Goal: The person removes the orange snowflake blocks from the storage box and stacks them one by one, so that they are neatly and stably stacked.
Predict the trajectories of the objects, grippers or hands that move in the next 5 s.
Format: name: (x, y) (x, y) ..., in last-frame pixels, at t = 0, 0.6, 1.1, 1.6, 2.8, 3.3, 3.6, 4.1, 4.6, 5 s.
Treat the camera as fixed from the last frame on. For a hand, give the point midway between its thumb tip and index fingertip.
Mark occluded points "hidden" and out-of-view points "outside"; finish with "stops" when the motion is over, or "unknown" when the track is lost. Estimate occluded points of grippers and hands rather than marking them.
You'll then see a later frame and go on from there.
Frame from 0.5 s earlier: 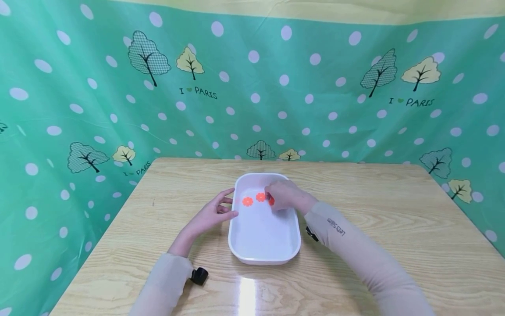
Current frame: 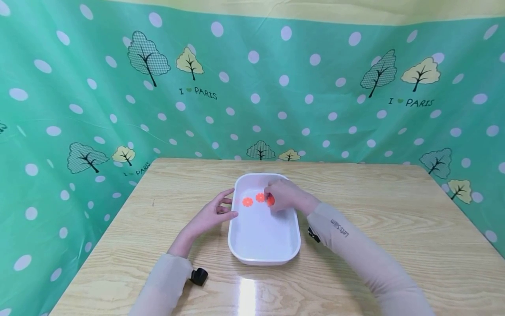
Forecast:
orange snowflake block: (271, 201) (276, 198) (284, 193) (297, 193) (322, 209) (322, 210) stops
right hand: (268, 205) (270, 202) (279, 197) (290, 197) (316, 213) (318, 214) (318, 215) (316, 211) (297, 199) (281, 195)

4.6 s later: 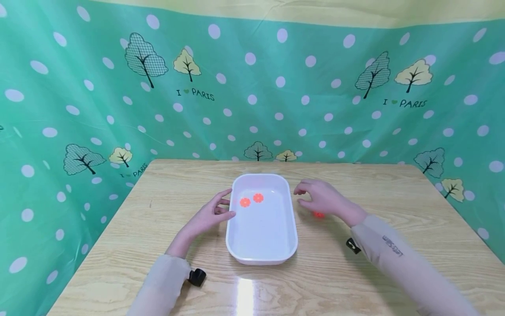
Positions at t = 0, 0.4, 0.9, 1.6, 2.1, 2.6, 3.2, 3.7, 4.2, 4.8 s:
orange snowflake block: (258, 197) (258, 197) (258, 197) (258, 198) (261, 200) (263, 203) (264, 206) (264, 206) (271, 201) (290, 197)
right hand: (294, 199) (278, 195) (264, 198) (256, 203) (257, 204) (260, 206) (265, 210) (262, 209) (269, 203) (288, 199)

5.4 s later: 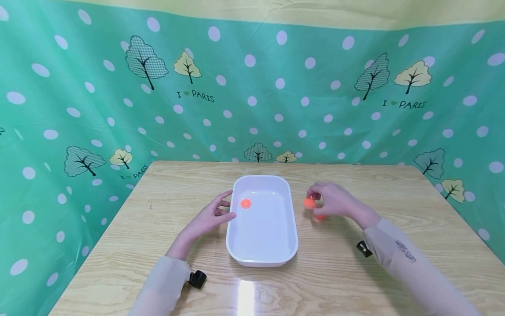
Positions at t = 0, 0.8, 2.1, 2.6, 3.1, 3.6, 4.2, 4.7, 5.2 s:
orange snowflake block: (309, 203) (320, 210) stops
right hand: (310, 207) (321, 213) (306, 206) (288, 201) (270, 203) (253, 207) (242, 209) stops

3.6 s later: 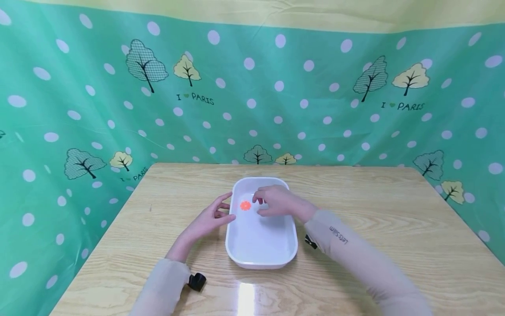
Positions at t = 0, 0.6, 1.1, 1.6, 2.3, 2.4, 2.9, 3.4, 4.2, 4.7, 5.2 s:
orange snowflake block: (245, 205) (245, 205) (246, 207) (252, 211) (256, 212) (257, 211) (266, 206) (278, 199) (304, 201) (316, 207) (319, 211)
right hand: (253, 209) (242, 211) (241, 213) (244, 213) (251, 213) (251, 212) (260, 210) (272, 204) (299, 205) (311, 209) (314, 214)

